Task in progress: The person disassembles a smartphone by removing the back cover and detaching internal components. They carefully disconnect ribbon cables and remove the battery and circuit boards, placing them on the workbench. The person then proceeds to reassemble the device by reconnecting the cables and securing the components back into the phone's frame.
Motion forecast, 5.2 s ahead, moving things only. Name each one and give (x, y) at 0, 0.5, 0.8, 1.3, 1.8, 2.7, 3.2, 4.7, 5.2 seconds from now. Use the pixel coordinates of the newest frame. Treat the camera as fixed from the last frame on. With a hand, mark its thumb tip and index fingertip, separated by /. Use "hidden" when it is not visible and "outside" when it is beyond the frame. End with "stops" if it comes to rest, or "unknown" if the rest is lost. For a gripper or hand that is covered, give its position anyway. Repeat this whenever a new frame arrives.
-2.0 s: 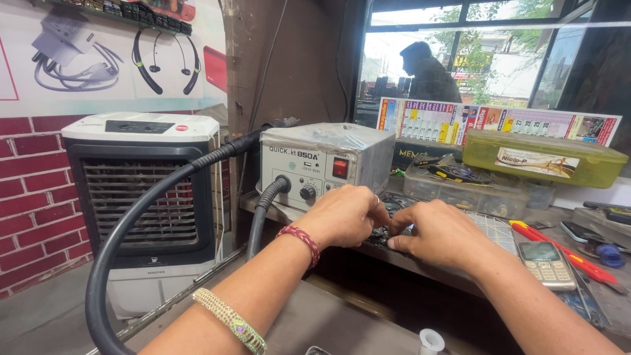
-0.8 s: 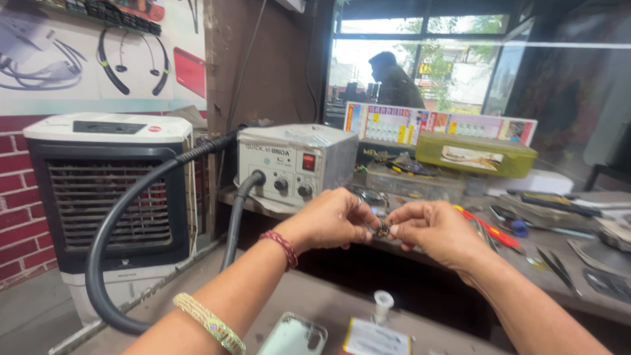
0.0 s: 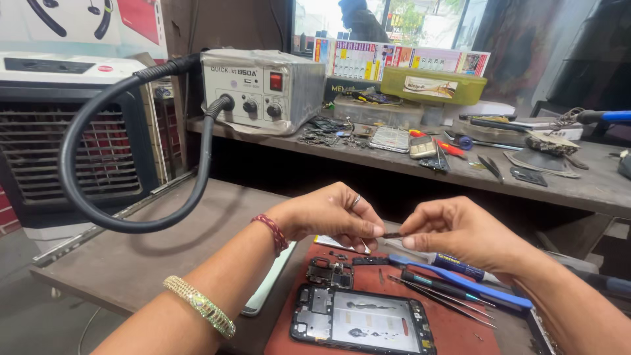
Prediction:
small black circuit board with gold contacts: (392, 236) (404, 256) (412, 263) (411, 283) (417, 305) (423, 319) (423, 321) stops
left hand: (377, 232)/(380, 235) (386, 256)/(389, 253) (396, 270)/(397, 268) (410, 277)/(404, 278) (413, 296)/(404, 295) (405, 298)/(401, 294) (405, 297)/(401, 292) (407, 302)/(404, 296) (407, 312)/(409, 303)
right hand: (403, 242)/(402, 239) (417, 254)/(412, 248) (425, 254)/(419, 253) (425, 267)/(415, 258) (424, 285)/(414, 270) (418, 297)/(407, 276) (420, 297)/(406, 275) (420, 297)/(411, 284) (423, 295)/(413, 282)

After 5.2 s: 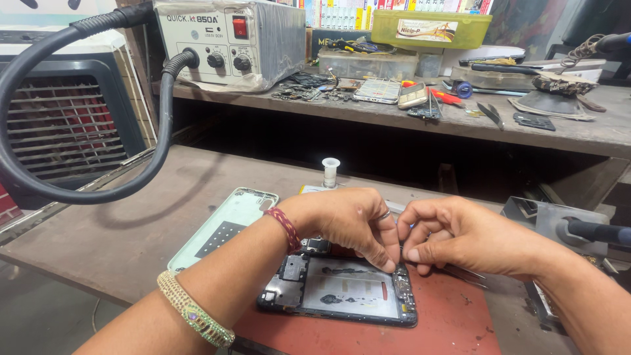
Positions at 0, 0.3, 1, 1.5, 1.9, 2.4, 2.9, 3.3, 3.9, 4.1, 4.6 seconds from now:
small black circuit board with gold contacts: (402, 286) (403, 293) (403, 296) (405, 294) (401, 278) (420, 249) (414, 268) (408, 285) (408, 292) stops
left hand: (387, 273)/(391, 263) (396, 287)/(398, 271) (395, 289)/(402, 277) (393, 295)/(399, 271) (394, 259)/(401, 252) (412, 249)/(414, 237) (413, 273)/(413, 259) (392, 249)/(386, 240) (388, 274)/(393, 263) (392, 273)/(390, 260) (394, 275)/(388, 264)
right hand: (405, 254)/(395, 240) (407, 254)/(400, 245) (408, 237)/(399, 237) (408, 234)/(400, 237) (412, 231)/(407, 234) (413, 226)/(410, 235) (425, 250)/(402, 231) (406, 255)/(402, 245) (404, 262)/(399, 250) (403, 262)/(397, 250) (403, 264)/(400, 256)

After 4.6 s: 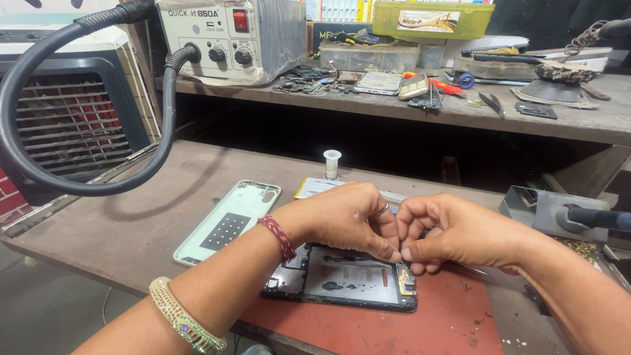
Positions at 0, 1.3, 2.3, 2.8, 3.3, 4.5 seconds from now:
small black circuit board with gold contacts: (405, 279) (404, 276) (407, 279) (405, 278) (407, 280) (352, 139)
left hand: (392, 262)/(386, 252) (390, 256)/(395, 246) (399, 283)/(399, 261) (387, 244)/(390, 236) (388, 242)/(388, 235) (316, 126)/(317, 122)
right hand: (401, 252)/(398, 244) (402, 244)/(403, 241) (405, 233)/(399, 235) (400, 257)/(400, 244) (410, 269)/(401, 264) (358, 124)/(351, 133)

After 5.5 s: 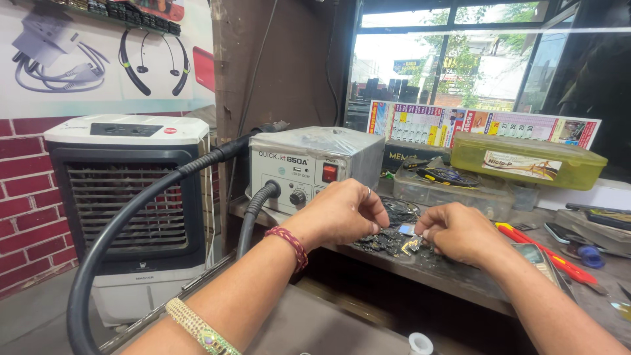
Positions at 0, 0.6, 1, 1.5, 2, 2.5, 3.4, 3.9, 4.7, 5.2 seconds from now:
left hand: (374, 229)/(379, 225) (356, 224)/(374, 224) (359, 224)/(374, 215) (357, 221)/(372, 210) (358, 218)/(367, 212) (354, 221)/(365, 216) (361, 216)/(367, 210) (352, 218)/(366, 218) (352, 231)/(353, 231) (346, 221)/(363, 218)
right hand: (429, 236)/(422, 235) (409, 227)/(402, 224) (389, 236)/(394, 231) (398, 229)/(395, 226) (382, 233)/(379, 225) (364, 236)/(362, 222) (393, 211)/(390, 207) (390, 209)/(391, 204) (377, 229)/(384, 221) (382, 229)/(371, 223)

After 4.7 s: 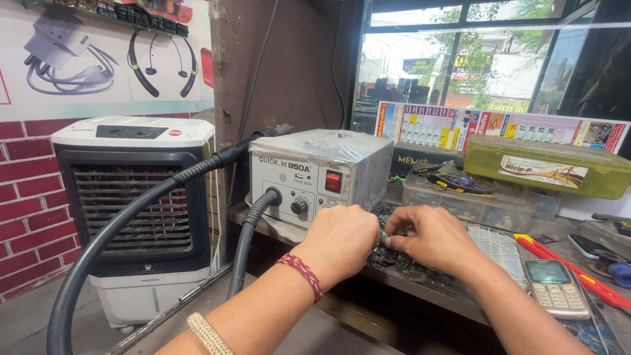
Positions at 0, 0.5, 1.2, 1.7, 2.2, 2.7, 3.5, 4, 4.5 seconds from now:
small green circuit board: hidden hidden hidden hidden hidden (392, 230) (376, 241) (386, 258) (387, 276)
left hand: (358, 245)/(359, 245) (352, 235)/(370, 231) (368, 244)/(365, 245) (371, 239)/(374, 237) (376, 231)/(372, 234) (367, 220)/(378, 216) (359, 241)/(370, 236) (363, 259)/(373, 251) (357, 282)/(365, 264)
right hand: (386, 243)/(393, 234) (391, 242)/(379, 235) (387, 241)/(382, 235) (390, 239)/(389, 231) (389, 240)/(393, 230) (393, 238)/(382, 227) (389, 245)/(378, 240) (403, 254)/(399, 260) (416, 278)/(409, 271)

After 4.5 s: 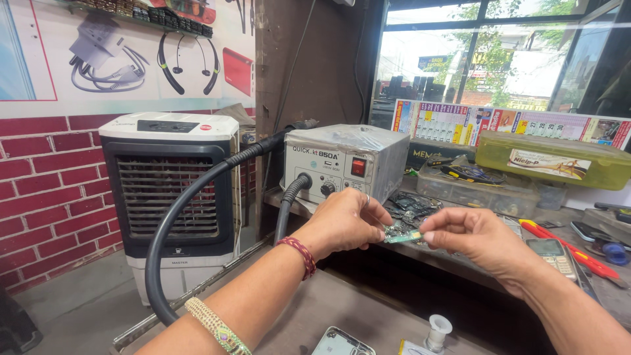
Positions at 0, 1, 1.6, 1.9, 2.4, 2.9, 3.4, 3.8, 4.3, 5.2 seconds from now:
small green circuit board: (403, 237) (410, 244) (426, 253) (445, 270) outside outside outside outside outside outside
left hand: (380, 238)/(386, 226) (387, 237)/(394, 233) (400, 256)/(409, 246) (421, 253)/(429, 239) outside outside outside outside outside outside
right hand: (427, 239)/(421, 235) (428, 243)/(425, 233) (449, 260)/(442, 249) (459, 294)/(458, 278) outside outside outside outside outside outside

